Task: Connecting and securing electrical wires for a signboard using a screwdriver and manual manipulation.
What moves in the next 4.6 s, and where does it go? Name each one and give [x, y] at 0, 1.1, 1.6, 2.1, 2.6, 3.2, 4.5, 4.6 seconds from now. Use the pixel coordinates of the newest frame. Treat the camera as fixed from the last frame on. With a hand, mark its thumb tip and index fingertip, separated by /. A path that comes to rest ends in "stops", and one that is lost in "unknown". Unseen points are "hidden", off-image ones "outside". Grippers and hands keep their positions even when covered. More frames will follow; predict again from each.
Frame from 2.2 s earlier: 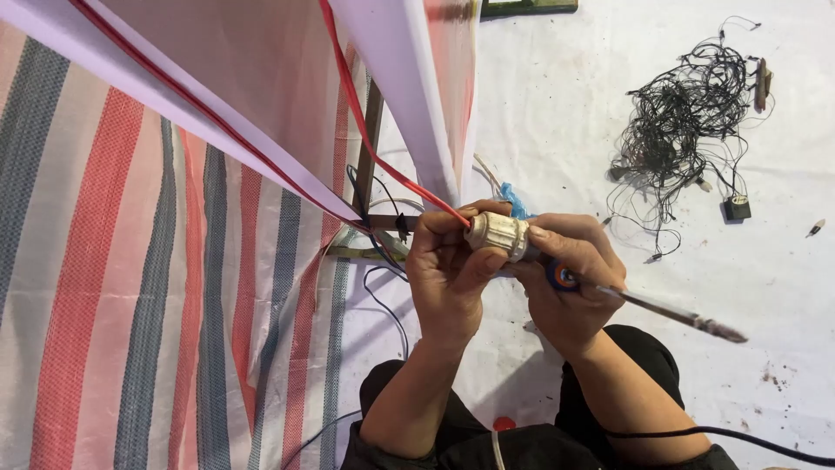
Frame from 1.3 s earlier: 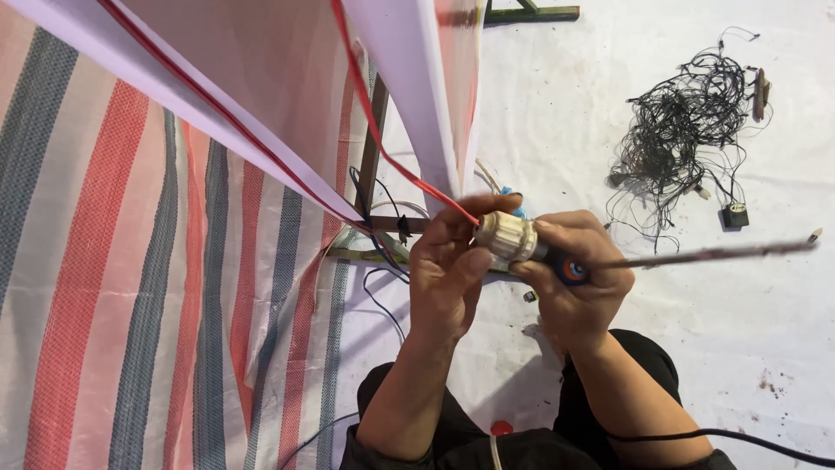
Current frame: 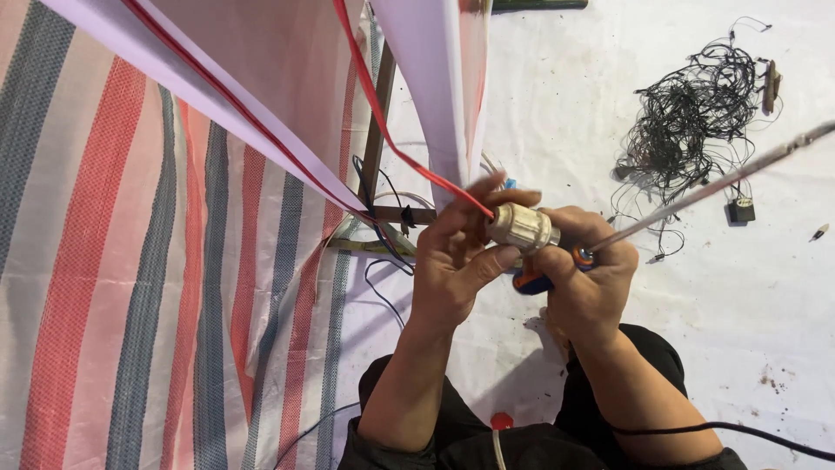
long screwdriver with blue and orange handle: [633, 230] [619, 236] [614, 207] [615, 207] [594, 207] [602, 192] [600, 202] [599, 205]
white lamp socket: [523, 228] [506, 230] [474, 220] [413, 188] [415, 159] hidden [438, 87] [438, 87]
red electrical wire: [385, 128] [376, 127] [385, 106] [400, 90] [407, 63] [383, 101] [423, 78] [451, 72]
left hand: [526, 253]/[503, 178] [521, 249]/[510, 208] [463, 224]/[466, 176] [426, 184]/[415, 161] [427, 170]/[399, 139] [435, 168]/[426, 138] [457, 136]/[433, 117] [463, 87]/[442, 94]
right hand: [530, 258]/[542, 221] [512, 258]/[531, 226] [536, 239]/[530, 222] [597, 187]/[548, 198] [578, 190]/[543, 204] [599, 164]/[564, 182] [603, 166]/[569, 186] [600, 178]/[564, 193]

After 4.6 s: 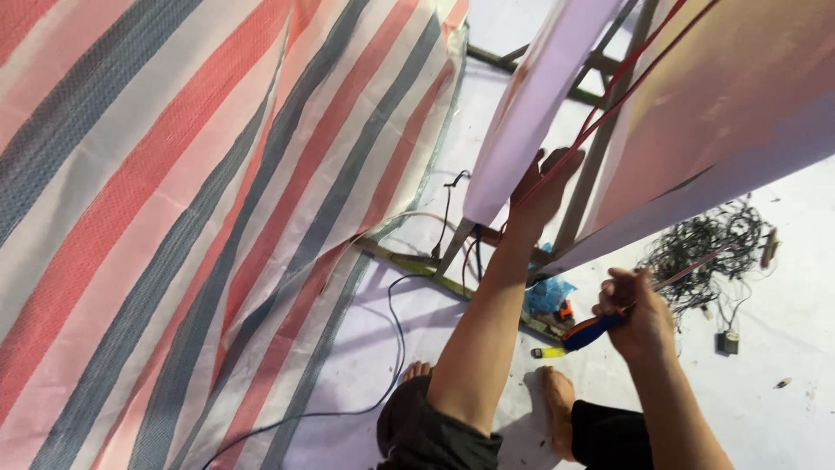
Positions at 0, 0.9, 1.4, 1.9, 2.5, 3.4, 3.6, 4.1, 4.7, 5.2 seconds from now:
long screwdriver with blue and orange handle: [645, 294] [626, 294] [616, 288] [610, 290] [613, 283] [560, 291] [556, 286] [565, 287] [576, 288] [532, 326]
red electrical wire: [587, 128] [601, 117] [532, 151] [498, 187] stops
blue wire with black plug: [393, 290] [393, 290] [393, 290] [463, 256] [432, 261] [526, 369] [524, 368] [451, 250] outside [438, 329]
left hand: [587, 144]/[542, 141] [590, 218]/[580, 168] [499, 245]/[493, 216] [480, 240]/[462, 229] [440, 279]/[445, 271] [519, 413]/[525, 400] [495, 365]/[506, 367] [464, 240]/[469, 225] outside/[135, 467] [465, 340]/[466, 319]
right hand: [654, 270]/[615, 271] [634, 267]/[595, 268] [610, 264]/[575, 269] [601, 266]/[565, 272] [600, 260]/[560, 271] [541, 276]/[511, 294] [517, 286]/[510, 296] [482, 340]/[466, 319] [550, 274]/[524, 279] [497, 328]/[474, 333]

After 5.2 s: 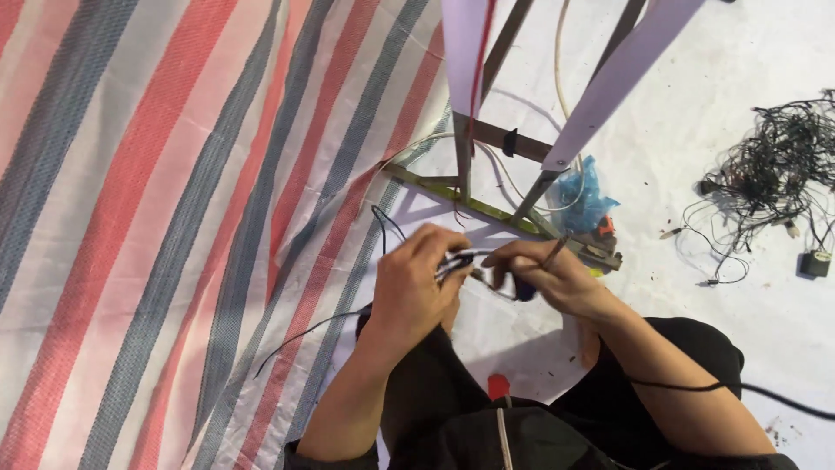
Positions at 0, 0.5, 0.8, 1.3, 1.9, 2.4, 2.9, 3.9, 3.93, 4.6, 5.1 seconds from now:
long screwdriver with blue and orange handle: [548, 258] [570, 260] [568, 279] [561, 306] [577, 285] [563, 298] [556, 306] [543, 308] [542, 308] [532, 320] [535, 341]
blue wire with black plug: [454, 261] [490, 285] [489, 302] [504, 298] [465, 277] [438, 271] [428, 287] [430, 271] [429, 271] [434, 247] [434, 251]
left hand: [469, 271]/[468, 249] [495, 284]/[502, 287] [503, 295]/[513, 295] [520, 292]/[520, 290] [532, 308]/[528, 307] [505, 280]/[509, 271] [502, 287]/[509, 280] [486, 291]/[492, 272] [486, 289]/[491, 271] [497, 281]/[486, 291] [499, 296]/[495, 294]
right hand: [508, 260]/[485, 265] [544, 271]/[542, 294] [544, 282]/[533, 297] [527, 300]/[517, 294] [544, 271]/[541, 295] [524, 294]/[517, 310] [514, 312]/[506, 311] [503, 325]/[500, 334] [501, 325]/[496, 329] [491, 320]/[486, 316] [513, 290]/[517, 294]

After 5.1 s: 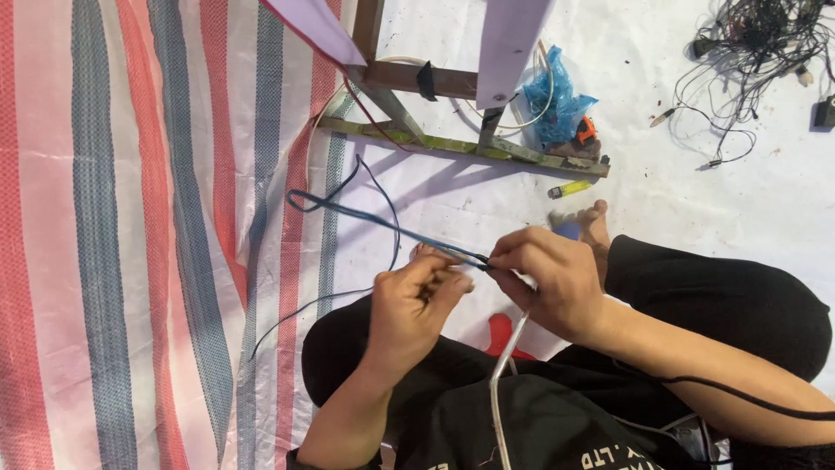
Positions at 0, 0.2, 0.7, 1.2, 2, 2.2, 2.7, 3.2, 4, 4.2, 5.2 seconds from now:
long screwdriver with blue and orange handle: [526, 315] [524, 318] [555, 276] [544, 266] [539, 271] [536, 271] [536, 268] [543, 264] [535, 244] [535, 241] [511, 273]
blue wire with black plug: [398, 231] [401, 234] [393, 289] [395, 286] [398, 265] [397, 256] [399, 249] [413, 238] [440, 281] [460, 271] [363, 281]
left hand: [470, 278]/[468, 273] [475, 265]/[478, 268] [466, 280]/[470, 277] [467, 277]/[468, 282] [460, 282]/[458, 270] [454, 282]/[452, 272] [463, 287]/[461, 271] [478, 269]/[481, 273] [456, 281]/[461, 273] [457, 269]/[462, 269] [458, 287]/[460, 307]
right hand: [492, 259]/[495, 265] [496, 275]/[497, 286] [494, 276]/[481, 281] [491, 276]/[485, 289] [488, 282]/[478, 286] [488, 282]/[474, 287] [490, 277]/[480, 292] [496, 279]/[504, 302] [491, 268]/[487, 263] [492, 267]/[486, 264] [477, 291]/[478, 305]

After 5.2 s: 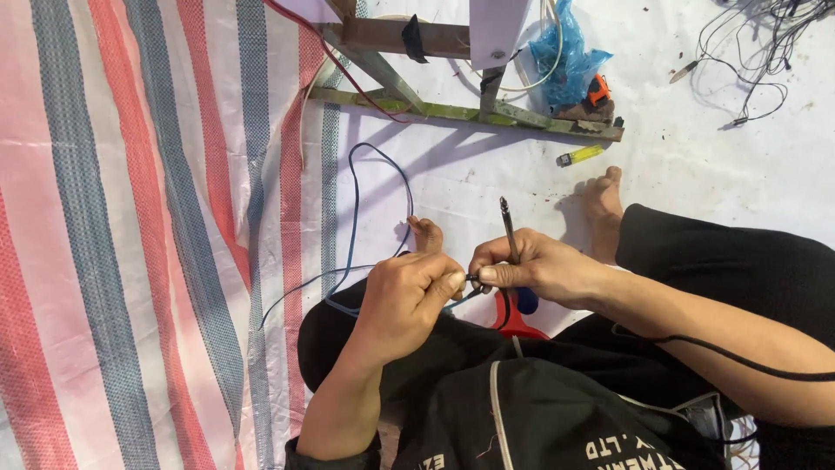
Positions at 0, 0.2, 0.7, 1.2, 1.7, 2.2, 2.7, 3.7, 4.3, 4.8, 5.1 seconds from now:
long screwdriver with blue and orange handle: [514, 255] [513, 256] [527, 235] [528, 236] [514, 245] [518, 248] [521, 246] [532, 230] [527, 235] stops
blue wire with black plug: [359, 268] [358, 269] [361, 267] [386, 260] [374, 264] [375, 262] [379, 262] [387, 225] stops
left hand: [456, 272]/[459, 293] [457, 275]/[463, 300] [477, 261]/[463, 250] [473, 254]/[469, 263] [460, 273]/[471, 288] [466, 279]/[479, 289] [466, 281]/[478, 281] [463, 251]/[467, 248] [467, 252]/[477, 268] stops
right hand: [478, 274]/[480, 288] [479, 279]/[481, 292] [489, 239]/[494, 260] [486, 237]/[496, 262] [476, 247]/[485, 276] [479, 248]/[486, 281] [480, 244]/[486, 274] [488, 239]/[488, 255] [477, 244]/[481, 261] stops

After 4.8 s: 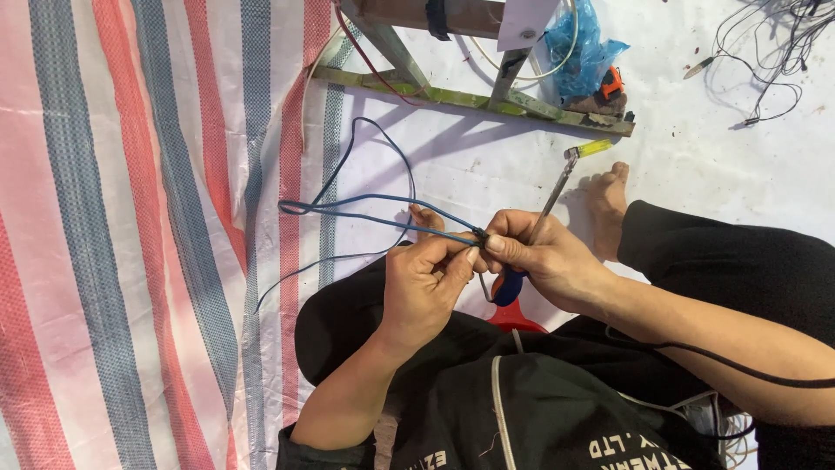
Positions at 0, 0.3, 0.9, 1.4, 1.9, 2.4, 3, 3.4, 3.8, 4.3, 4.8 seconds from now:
long screwdriver with blue and orange handle: [534, 231] [535, 231] [537, 226] [541, 219] [536, 223] [536, 221] [535, 222] [533, 258] [541, 208] [532, 207] [531, 208]
blue wire with black plug: [389, 214] [388, 215] [390, 216] [389, 215] [386, 199] [387, 199] [386, 190] [382, 199] stops
left hand: [476, 246]/[485, 258] [469, 247]/[480, 263] [473, 244]/[484, 247] [474, 246]/[483, 249] [466, 232]/[480, 241] [470, 236]/[482, 241] [465, 228]/[478, 236] [456, 226]/[466, 238] [468, 222]/[471, 220] [463, 215]/[468, 229] [466, 219]/[466, 226]
right hand: [480, 238]/[486, 257] [480, 238]/[490, 261] [485, 227]/[490, 248] [489, 220]/[493, 242] [487, 223]/[491, 247] [489, 218]/[493, 244] [492, 224]/[489, 247] [487, 214]/[489, 211] [487, 216]/[482, 218] [484, 217]/[478, 228] [482, 214]/[475, 228]

